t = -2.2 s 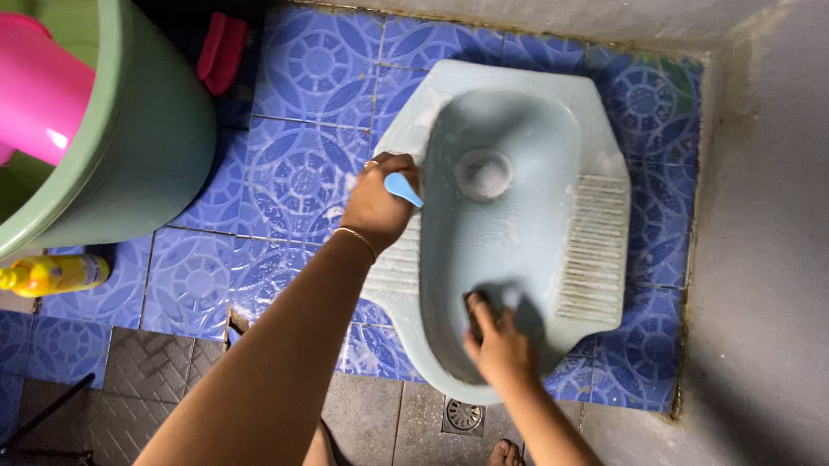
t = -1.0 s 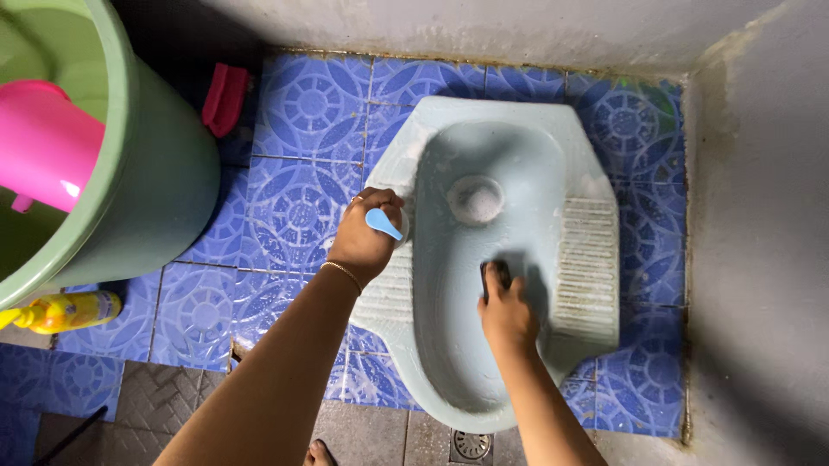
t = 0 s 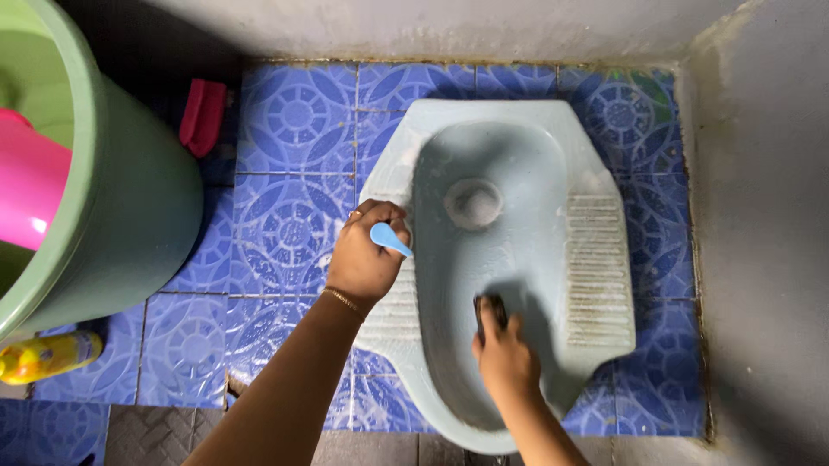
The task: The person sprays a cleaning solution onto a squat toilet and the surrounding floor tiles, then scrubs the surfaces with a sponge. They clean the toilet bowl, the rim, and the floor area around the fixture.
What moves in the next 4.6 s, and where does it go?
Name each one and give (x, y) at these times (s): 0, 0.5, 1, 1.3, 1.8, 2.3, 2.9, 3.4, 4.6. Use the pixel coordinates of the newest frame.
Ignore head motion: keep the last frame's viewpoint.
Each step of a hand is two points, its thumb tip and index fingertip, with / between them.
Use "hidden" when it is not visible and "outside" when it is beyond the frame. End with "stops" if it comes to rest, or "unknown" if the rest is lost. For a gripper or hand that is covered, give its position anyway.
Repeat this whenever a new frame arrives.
white bottle with blue pump: (391, 242) (412, 228) (416, 235) (417, 240) (415, 233) (417, 229) (415, 230) (410, 233) (518, 283)
small dark scrub brush: (490, 317) (465, 248) (559, 132) (477, 97) (443, 114) (434, 105) (457, 97) (571, 163) (606, 254)
left hand: (402, 223)/(403, 219) (430, 217)/(420, 209) (436, 218)/(427, 193) (435, 224)/(426, 198) (428, 214)/(418, 198) (431, 216)/(424, 195) (430, 215)/(420, 193) (424, 221)/(415, 195) (548, 265)/(528, 254)
right hand: (478, 338)/(489, 299) (466, 268)/(463, 230) (556, 149)/(550, 127) (468, 118)/(489, 79) (447, 127)/(459, 89) (423, 131)/(432, 86) (455, 116)/(460, 78) (565, 178)/(583, 135) (588, 271)/(612, 232)

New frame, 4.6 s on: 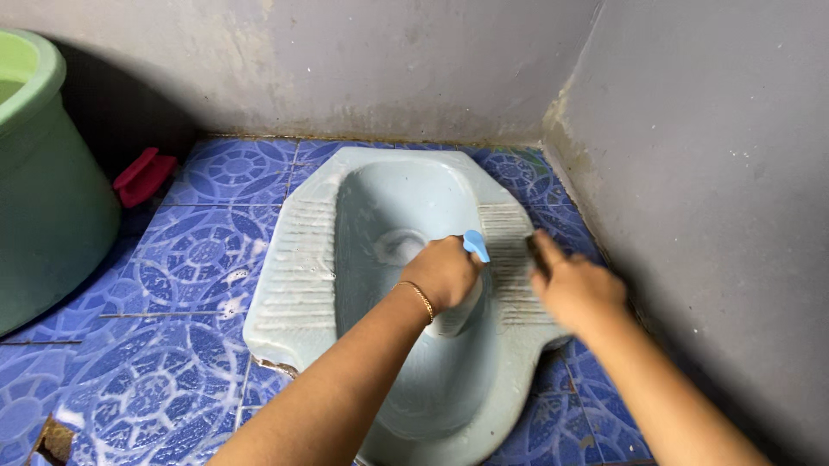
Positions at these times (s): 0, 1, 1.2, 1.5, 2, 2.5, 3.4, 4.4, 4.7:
white bottle with blue pump: (456, 295) (461, 300) (443, 298) (391, 252) (218, 245) (210, 249) (194, 245) (199, 257) (213, 250)
small dark scrub brush: (540, 255) (559, 276) (601, 280) (522, 297) (310, 269) (332, 214) (301, 242) (303, 232) (320, 212)
left hand: (479, 253)/(461, 262) (475, 269)/(476, 276) (446, 267)/(469, 269) (394, 210)/(418, 208) (216, 212)/(256, 209) (216, 206)/(237, 215) (205, 198)/(212, 220) (207, 224)/(216, 236) (225, 215)/(228, 219)
right hand: (529, 277)/(537, 233) (550, 302)/(558, 261) (589, 289)/(605, 259) (514, 311)/(523, 270) (308, 299)/(309, 257) (316, 234)/(326, 206) (293, 251)/(314, 219) (293, 250)/(307, 220) (306, 222)/(328, 204)

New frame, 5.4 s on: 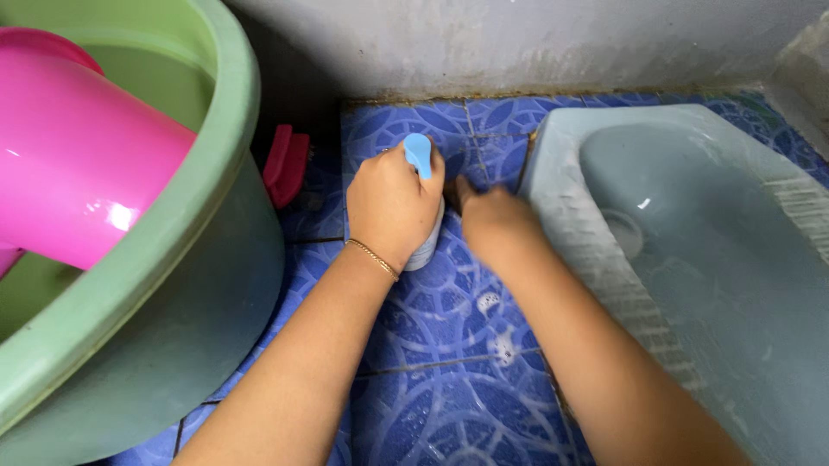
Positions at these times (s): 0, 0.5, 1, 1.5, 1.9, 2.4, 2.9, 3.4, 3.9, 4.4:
white bottle with blue pump: (420, 215) (410, 203) (413, 194) (407, 196) (414, 249) (413, 280) (417, 278) (421, 282) (424, 285) (407, 285)
small dark scrub brush: (457, 198) (457, 153) (394, 145) (474, 157) (475, 197) (482, 204) (497, 166) (393, 221) (431, 201) (433, 179)
left hand: (436, 146)/(424, 167) (428, 140)/(419, 157) (431, 131)/(425, 145) (425, 129)/(413, 155) (430, 187)/(421, 207) (432, 227)/(430, 234) (439, 226)/(434, 235) (446, 231)/(437, 242) (441, 232)/(438, 235) (417, 225)/(422, 241)
right hand: (473, 209)/(463, 181) (460, 182)/(457, 158) (435, 154)/(432, 145) (455, 195)/(484, 150) (458, 239)/(481, 187) (480, 233)/(488, 191) (481, 210)/(487, 166) (417, 241)/(400, 218) (449, 217)/(432, 205) (441, 187)/(425, 176)

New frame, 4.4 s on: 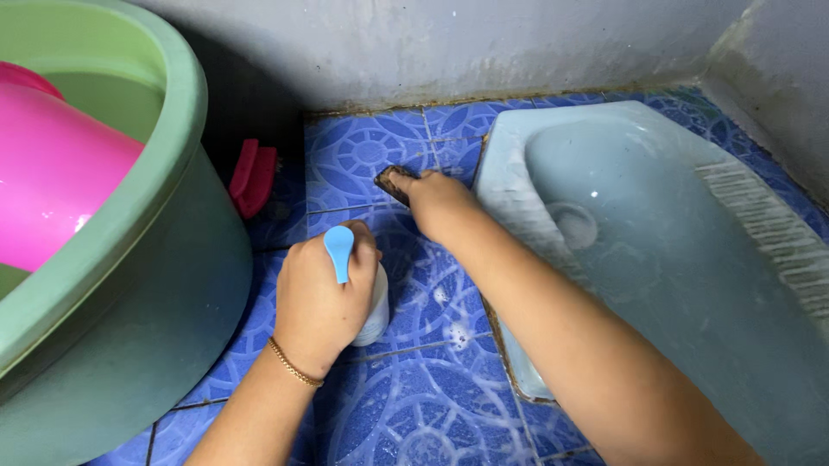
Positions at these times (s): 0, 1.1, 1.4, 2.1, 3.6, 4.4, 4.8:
white bottle with blue pump: (358, 293) (282, 320) (224, 349) (270, 353) (260, 382) (263, 368) (265, 362)
small dark scrub brush: (398, 186) (327, 218) (311, 296) (358, 283) (390, 305) (370, 300) (377, 278)
left hand: (365, 235)/(374, 249) (305, 262)/(303, 278) (240, 291)/(248, 300) (278, 285)/(297, 297) (268, 333)/(281, 337) (261, 321)/(281, 332) (261, 317)/(281, 328)
right hand: (405, 194)/(391, 184) (333, 231)/(306, 224) (344, 300)/(301, 292) (385, 301)/(345, 259) (397, 356)/(395, 289) (393, 337)/(388, 279) (405, 312)/(388, 268)

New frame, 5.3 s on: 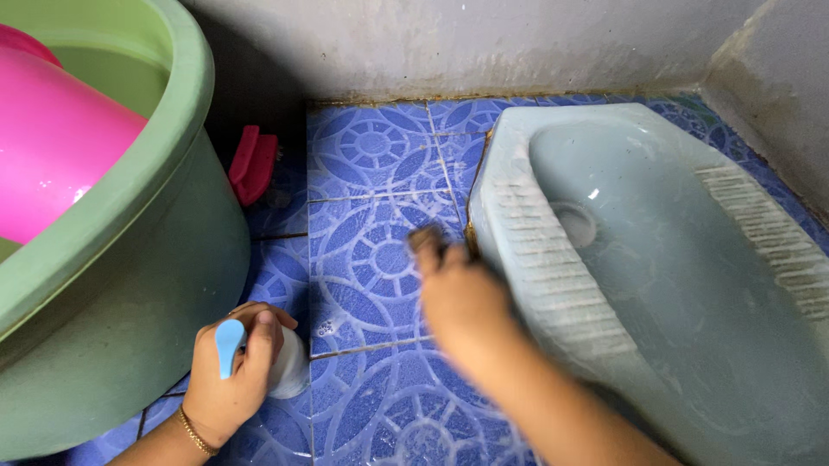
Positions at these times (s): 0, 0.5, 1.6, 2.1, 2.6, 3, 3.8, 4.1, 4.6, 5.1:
white bottle with blue pump: (272, 359) (273, 360) (268, 364) (269, 364) (263, 366) (261, 374) (277, 297) (425, 260) (458, 242) (455, 237)
small dark scrub brush: (429, 249) (420, 270) (412, 294) (462, 288) (462, 257) (443, 189) (465, 234) (519, 203) (537, 172) (476, 198)
left hand: (267, 314)/(287, 329) (270, 314)/(289, 327) (265, 317)/(283, 329) (268, 315)/(285, 329) (266, 319)/(282, 330) (266, 326)/(281, 336) (270, 245)/(293, 266) (431, 199)/(432, 204) (475, 190)/(468, 202) (469, 191)/(466, 201)
right hand: (420, 288)/(429, 261) (416, 322)/(415, 273) (408, 354)/(397, 287) (436, 342)/(453, 283) (438, 296)/(457, 262) (415, 217)/(436, 175) (469, 285)/(443, 218) (519, 244)/(491, 187) (538, 201)/(527, 149) (491, 209)/(456, 165)

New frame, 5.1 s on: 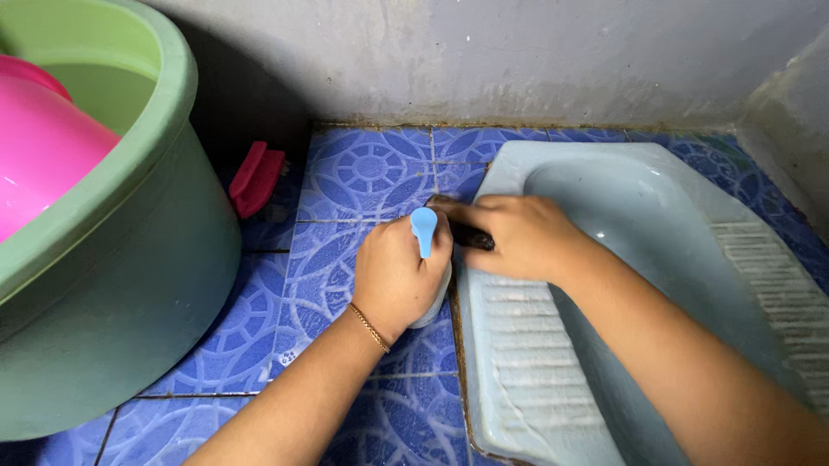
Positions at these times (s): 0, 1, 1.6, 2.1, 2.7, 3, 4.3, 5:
white bottle with blue pump: (425, 273) (423, 274) (422, 269) (420, 272) (420, 271) (419, 273) (587, 372) (612, 381)
small dark scrub brush: (462, 228) (554, 144) (485, 168) (506, 162) (532, 169) (539, 234) outside (670, 463)
left hand: (444, 225)/(442, 234) (440, 230)/(441, 236) (441, 229)/(440, 235) (436, 229)/(437, 235) (436, 229)/(438, 238) (437, 223)/(434, 232) (646, 261)/(609, 293) (655, 288)/(611, 309)
right hand: (477, 241)/(444, 190) (542, 159)/(548, 123) (496, 190)/(488, 149) (517, 186)/(514, 149) (527, 187)/(543, 142) (531, 226)/(546, 201) outside/(663, 453) outside/(652, 437)

